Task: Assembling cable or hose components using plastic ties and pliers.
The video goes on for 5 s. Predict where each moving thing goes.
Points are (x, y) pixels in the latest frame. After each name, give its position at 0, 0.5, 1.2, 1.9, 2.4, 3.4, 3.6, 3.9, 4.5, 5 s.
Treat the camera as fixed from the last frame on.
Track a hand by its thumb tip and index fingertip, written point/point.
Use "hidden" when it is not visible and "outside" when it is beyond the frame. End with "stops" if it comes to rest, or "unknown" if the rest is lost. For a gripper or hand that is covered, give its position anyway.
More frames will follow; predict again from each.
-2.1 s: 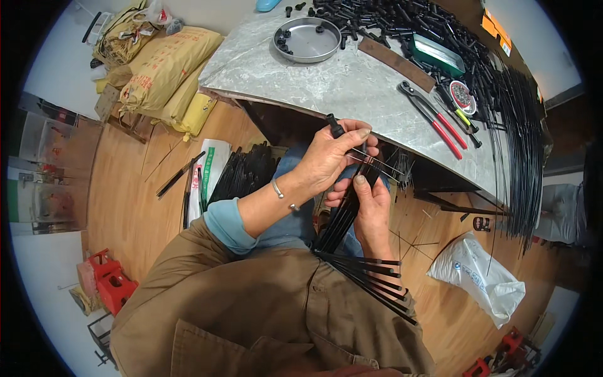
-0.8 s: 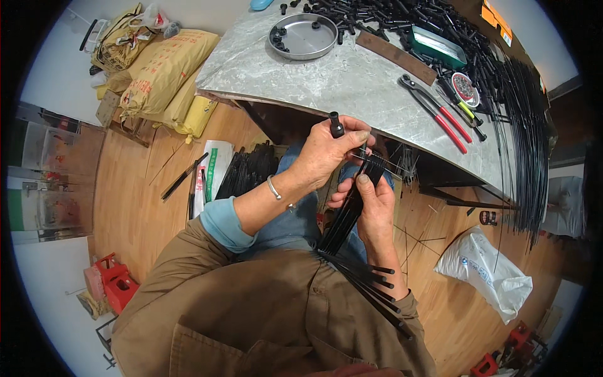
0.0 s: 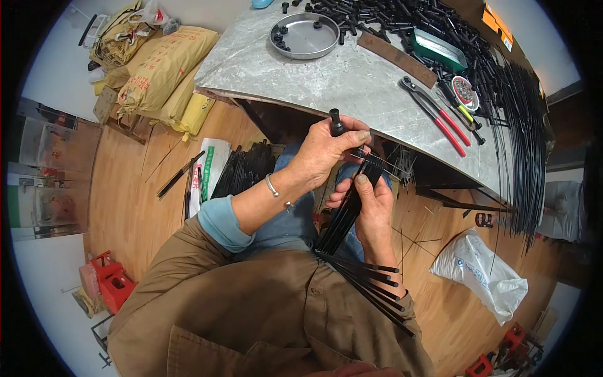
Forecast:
black plastic runner tube: (337, 123) (335, 122) (337, 121) (327, 144) (322, 145) (320, 152) (320, 153) (321, 116) (359, 125) (359, 132)
thin metal wire: (381, 163) (379, 162) (378, 162) (379, 162) (373, 159) stops
left hand: (365, 135)/(365, 130) (361, 133)/(364, 130) (363, 136)/(365, 134) (349, 154)/(351, 150) (350, 161)/(349, 151) (347, 163)/(349, 158) (347, 162)/(349, 164) (330, 98)/(349, 115) (365, 120)/(373, 130) (364, 135)/(371, 135)
right hand: (361, 174)/(353, 171) (361, 175)/(353, 174) (358, 174)/(353, 170) (353, 173)/(350, 168) (346, 176)/(340, 174) (343, 180)/(341, 176) (342, 174)/(348, 165) (343, 171)/(350, 160) (344, 172)/(346, 169) (346, 171)/(347, 167)

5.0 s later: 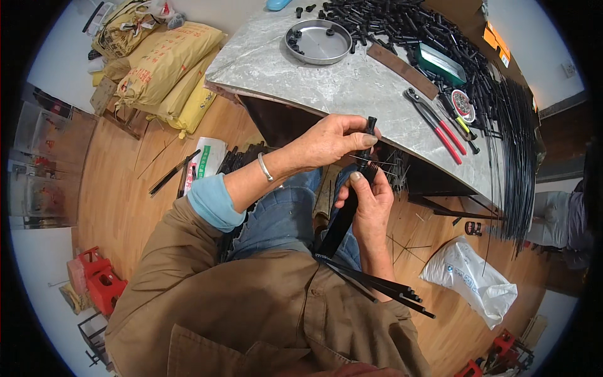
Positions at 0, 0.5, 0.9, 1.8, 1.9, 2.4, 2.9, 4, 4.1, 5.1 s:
bundle of black metal ribs: (342, 219) (343, 214) (344, 215) (344, 215) (344, 217) (350, 216) (340, 195) (340, 201) stops
black plastic runner tube: (368, 137) (364, 137) (364, 140) (369, 147) (369, 148) (383, 146) (376, 122) (372, 131) stops
thin metal wire: (377, 164) (373, 160) (375, 163) (376, 167) (376, 167) (381, 158) (385, 150) (379, 155) stops
left hand: (374, 140)/(379, 140) (367, 132)/(375, 137) (360, 166)/(359, 155) (355, 171)/(367, 158) (356, 170)/(367, 156) (357, 178)/(374, 151) (369, 146)/(365, 130) (365, 155)/(364, 141) (365, 155)/(364, 141) (365, 161)/(365, 143)
right hand: (354, 173)/(354, 169) (354, 171)/(353, 169) (354, 170)/(354, 162) (359, 183)/(342, 175) (359, 180)/(344, 168) (367, 170)/(363, 161) (358, 149)/(362, 138) (353, 167)/(356, 178) (353, 167)/(357, 178) (354, 169)/(352, 174)

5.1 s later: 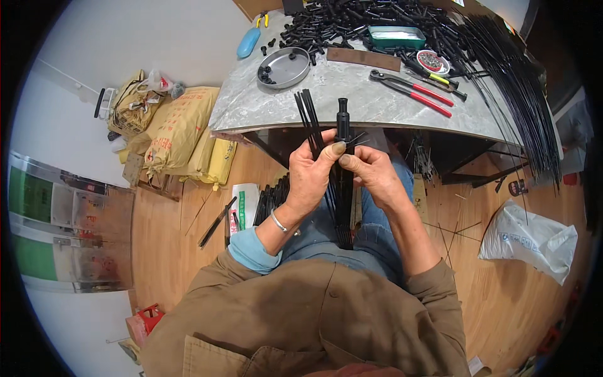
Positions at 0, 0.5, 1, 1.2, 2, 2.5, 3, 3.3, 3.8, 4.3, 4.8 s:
left hand: (341, 147)/(340, 133) (339, 146)/(340, 133) (338, 147)/(340, 134) (340, 149)/(342, 134) (348, 153)/(350, 141) (339, 144)/(346, 135) (341, 142)/(342, 135) (342, 143)/(342, 137) (341, 145)/(341, 136) (347, 145)/(344, 136) (345, 143)/(351, 136)
right hand: (341, 158)/(344, 165) (342, 161)/(351, 169) stops

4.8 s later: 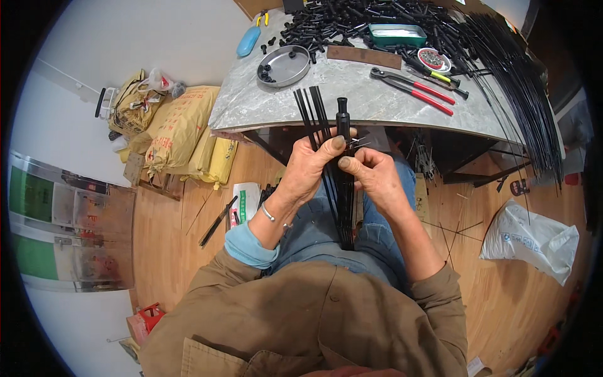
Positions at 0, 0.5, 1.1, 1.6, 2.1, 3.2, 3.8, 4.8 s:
bundle of black metal ribs: (341, 195) (341, 194) (343, 192) (341, 191) (339, 184) (349, 183) (347, 180) (333, 181)
black plastic runner tube: (343, 122) (346, 125) (359, 132) (357, 128) (343, 114) (358, 117) (354, 121) (334, 115)
red-handled pliers: (412, 89) (412, 89) (412, 89) (412, 89) (412, 89) (412, 89) (409, 83) (419, 76)
thin metal wire: (357, 141) (359, 145) (368, 156) (367, 149) (358, 139) (371, 145) (367, 149) (349, 144)
left hand: (343, 141)/(350, 134) (341, 144)/(345, 133) (347, 145)/(357, 140) (342, 135)/(362, 142) (336, 124)/(353, 138) (352, 130)/(366, 143) (352, 138)/(368, 141) (328, 126)/(349, 143)
right hand: (339, 160)/(350, 173) (343, 161)/(355, 172) (349, 171)/(362, 176) (342, 163)/(353, 143) (349, 143)/(356, 140) (378, 140)/(376, 145) (417, 98)/(427, 93) (417, 89)/(426, 96)

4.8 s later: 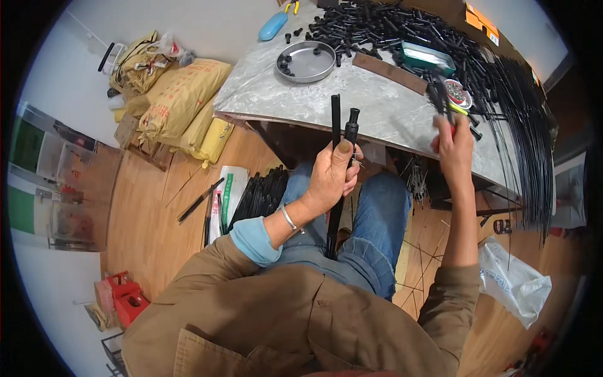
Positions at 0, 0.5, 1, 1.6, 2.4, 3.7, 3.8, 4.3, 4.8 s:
bundle of black metal ribs: (336, 196) (339, 197) (345, 205) (339, 206) (340, 209) (346, 208) stops
black plastic runner tube: (351, 129) (357, 130) (371, 140) (364, 143) (375, 148) (381, 148) (380, 147) (375, 145) (379, 148)
red-handled pliers: (445, 111) (399, 187) (395, 225) (394, 211) (387, 234) (401, 218) (402, 214) (420, 181) (406, 177)
left hand: (345, 140)/(359, 160) (351, 143)/(362, 160) (366, 155)/(372, 169) (357, 155)/(367, 177) (363, 162)/(376, 185) (371, 160)/(378, 183) (370, 159)/(378, 183) (357, 152)/(377, 177) (384, 164)/(379, 182)
right hand: (436, 121)/(443, 129) (409, 206)/(417, 190) (394, 248)/(393, 238) (400, 240)/(400, 229) (394, 260)/(389, 257) (401, 236)/(412, 242) (406, 228)/(417, 226) (407, 193)/(420, 179) (384, 185)/(391, 176)

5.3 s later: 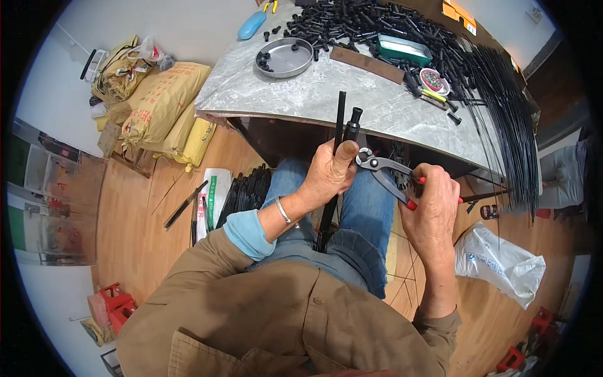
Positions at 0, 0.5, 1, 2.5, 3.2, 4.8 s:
black plastic runner tube: (352, 127) (354, 128) (353, 128) (367, 132) (372, 141) (363, 133)
red-handled pliers: (395, 179) (390, 193) (392, 189) (378, 212) (390, 217) (396, 199)
left hand: (353, 144)/(351, 162) (365, 148)/(358, 160) (365, 149)/(358, 161) (361, 144)/(365, 161) (365, 149)/(368, 172) (356, 141)/(366, 166)
right hand: (411, 199)/(419, 173) (399, 208)/(405, 184) (396, 206)/(408, 176) (373, 235)/(371, 232) (395, 247)/(396, 236) (390, 219)/(390, 215)

